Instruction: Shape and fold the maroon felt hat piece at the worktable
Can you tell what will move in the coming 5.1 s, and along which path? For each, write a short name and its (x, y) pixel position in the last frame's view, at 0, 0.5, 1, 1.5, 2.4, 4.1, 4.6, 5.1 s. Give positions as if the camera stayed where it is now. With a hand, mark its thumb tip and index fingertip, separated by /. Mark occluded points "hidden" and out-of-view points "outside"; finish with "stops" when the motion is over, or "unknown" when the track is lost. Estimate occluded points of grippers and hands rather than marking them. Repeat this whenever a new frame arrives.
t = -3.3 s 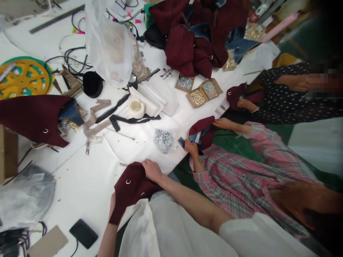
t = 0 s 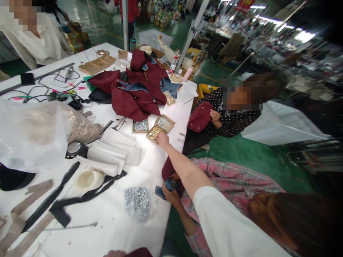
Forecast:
right hand: (157, 138)/(157, 140) (157, 139)/(156, 139) (156, 137)/(156, 139) (123, 241)/(123, 246) outside outside outside outside

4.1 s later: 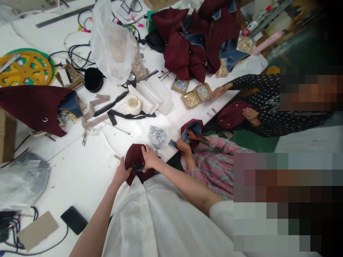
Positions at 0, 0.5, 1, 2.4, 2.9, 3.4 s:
left hand: (131, 168)/(127, 158) (131, 168)/(122, 162) (130, 182)/(130, 157) (119, 156)/(119, 162) (123, 155)/(123, 160) (123, 154)/(123, 162)
right hand: (145, 172)/(141, 147) (146, 154)/(144, 154) (142, 148)/(147, 153) (145, 160)/(145, 168) (158, 139)/(160, 139) (159, 134)/(160, 135)

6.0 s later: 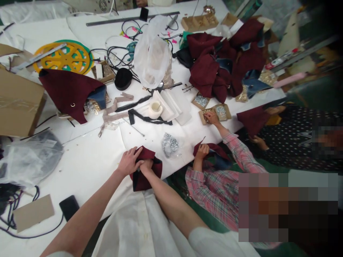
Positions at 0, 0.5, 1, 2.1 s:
left hand: (142, 159)/(143, 148) (134, 154)/(137, 150) (135, 163)/(137, 158) (143, 168)/(142, 155)
right hand: (141, 157)/(139, 157) (135, 154)/(134, 150) unknown

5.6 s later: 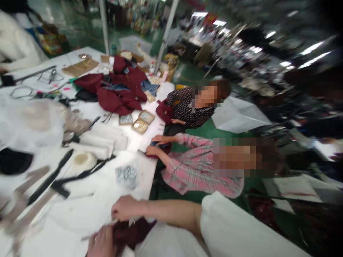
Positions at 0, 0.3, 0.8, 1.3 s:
maroon felt piece with metal rings: (128, 235) outside outside outside
left hand: (115, 236)/(117, 224) outside/(104, 250) outside/(104, 255) outside/(104, 256)
right hand: (115, 211)/(117, 209) (107, 238)/(105, 242) (106, 245)/(101, 254) (103, 246)/(108, 249)

